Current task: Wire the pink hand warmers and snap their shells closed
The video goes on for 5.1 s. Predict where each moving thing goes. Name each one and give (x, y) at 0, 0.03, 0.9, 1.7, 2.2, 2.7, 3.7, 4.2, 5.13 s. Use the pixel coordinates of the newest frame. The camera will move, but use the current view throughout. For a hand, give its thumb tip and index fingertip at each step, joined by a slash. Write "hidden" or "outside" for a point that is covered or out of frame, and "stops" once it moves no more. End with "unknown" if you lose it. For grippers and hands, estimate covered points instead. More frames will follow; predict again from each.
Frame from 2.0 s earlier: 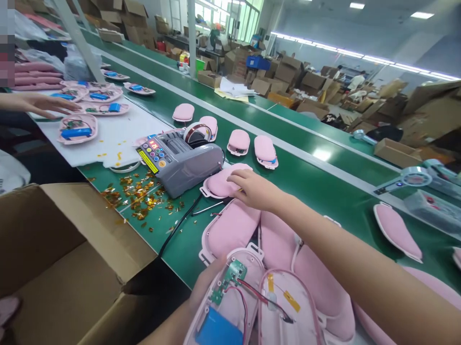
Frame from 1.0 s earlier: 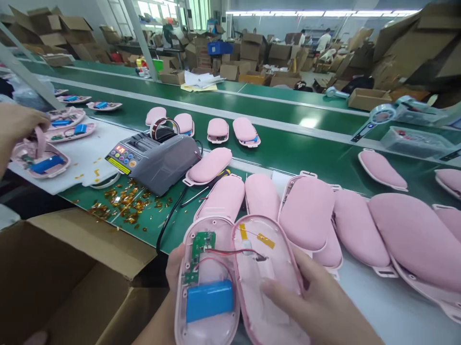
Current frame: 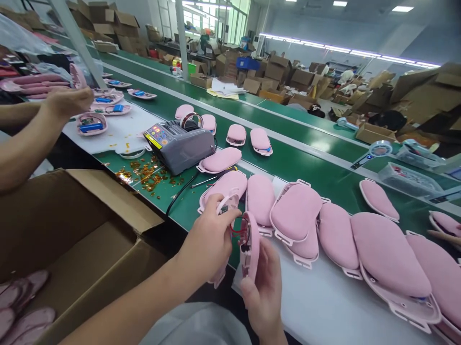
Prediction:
pink hand warmer: (238, 241) (239, 241) (235, 234) (228, 238) (246, 270) (247, 243) (263, 285) (269, 286) (256, 257)
left hand: (223, 223)/(242, 214) (225, 224)/(243, 217) (233, 214)/(244, 192) (237, 221)/(232, 192) (254, 272)/(260, 216) (241, 279)/(258, 215) (247, 327)/(278, 270) (260, 307)/(303, 295) (254, 255)/(259, 242)
right hand: (243, 272)/(258, 236) (243, 269)/(258, 234) (245, 230)/(248, 210) (234, 227)/(234, 212) unknown

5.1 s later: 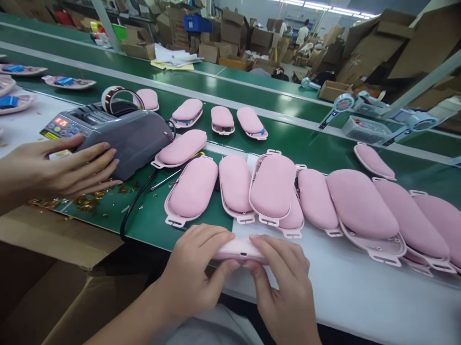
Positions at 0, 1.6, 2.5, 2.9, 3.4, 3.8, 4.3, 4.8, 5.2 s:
pink hand warmer: (241, 251) (319, 136) stops
pink hand warmer: (251, 122) hidden (221, 263) (222, 257) (223, 255) (221, 254) (224, 257) (233, 258) (236, 255)

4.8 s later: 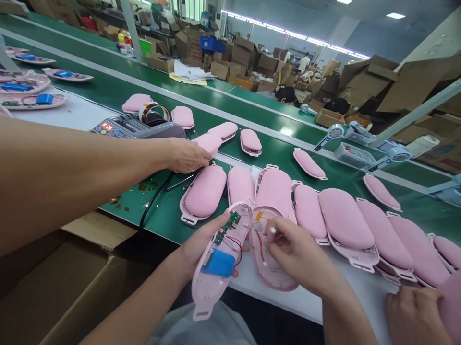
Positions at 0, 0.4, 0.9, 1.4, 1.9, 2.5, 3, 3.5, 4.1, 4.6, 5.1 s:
pink hand warmer: (241, 251) (243, 251) (242, 253) (244, 252) (245, 254) (246, 249) (242, 247) (246, 243) (251, 247) (251, 248) (246, 249)
left hand: (229, 211)/(249, 235) (232, 211)/(248, 237) (233, 213)/(249, 241) (237, 215)/(251, 244) (238, 215)/(251, 238) (236, 215)/(250, 232) (233, 222)/(246, 223) (234, 240)/(242, 206) (243, 233)/(255, 212) (240, 220)/(261, 213) (239, 221)/(260, 224)
right hand: (271, 243)/(269, 247) (267, 245)/(247, 254) (250, 231)/(245, 232) (271, 224)/(264, 216) (255, 229)/(250, 239) (251, 230)/(252, 238) (242, 229)/(236, 236) (249, 232)/(242, 237) (257, 232)/(246, 238) (261, 223)/(254, 230) (248, 226)/(248, 235)

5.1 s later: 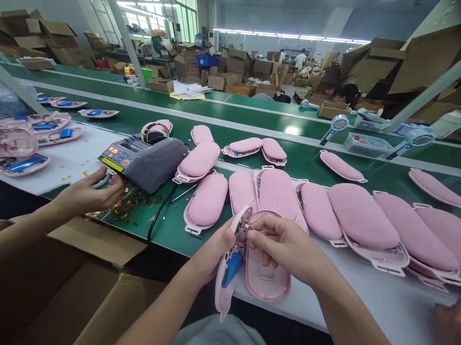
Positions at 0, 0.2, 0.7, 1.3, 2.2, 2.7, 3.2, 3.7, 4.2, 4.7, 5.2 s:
pink hand warmer: (246, 257) (244, 258) (243, 258) (245, 269) (245, 249) (241, 251) (234, 245) (228, 243) stops
left hand: (234, 228)/(260, 229) (231, 229)/(255, 221) (227, 233)/(247, 210) (242, 236)/(250, 211) (240, 244)/(233, 213) (218, 236)/(223, 203) (217, 236)/(234, 221) (225, 222)/(235, 221) (215, 230)/(227, 208) (221, 224)/(232, 220) unknown
right hand: (247, 232)/(248, 242) (247, 234)/(248, 249) (243, 236)/(239, 248) (249, 238)/(247, 256) (274, 262)/(271, 249) (263, 263)/(261, 269) (251, 266)/(252, 250) (242, 246)/(244, 234) (242, 240)/(245, 221) (232, 239)/(241, 215) (237, 234)/(234, 219)

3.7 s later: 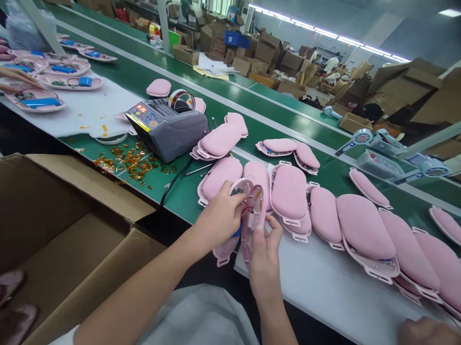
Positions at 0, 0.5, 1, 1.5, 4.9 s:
pink hand warmer: (243, 220) (238, 219) (238, 221) (240, 220) (281, 271)
left hand: (242, 201)/(250, 203) (231, 206)/(245, 189) (238, 203)/(247, 201) unknown
right hand: (260, 225)/(259, 216) (258, 220)/(259, 205) (249, 217)/(257, 199) (254, 214)/(250, 201) (268, 292)/(243, 306)

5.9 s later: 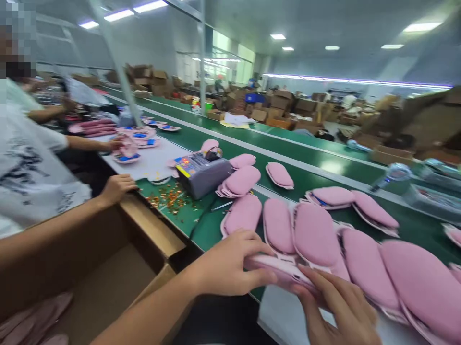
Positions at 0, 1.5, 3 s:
pink hand warmer: (282, 271) (294, 263) (321, 176)
pink hand warmer: (279, 175) (279, 175) (289, 176)
left hand: (276, 270)/(283, 255) (283, 263)/(291, 262) (268, 205)/(273, 212)
right hand: (296, 289)/(301, 275) (307, 276)/(299, 264) (284, 173)/(290, 166)

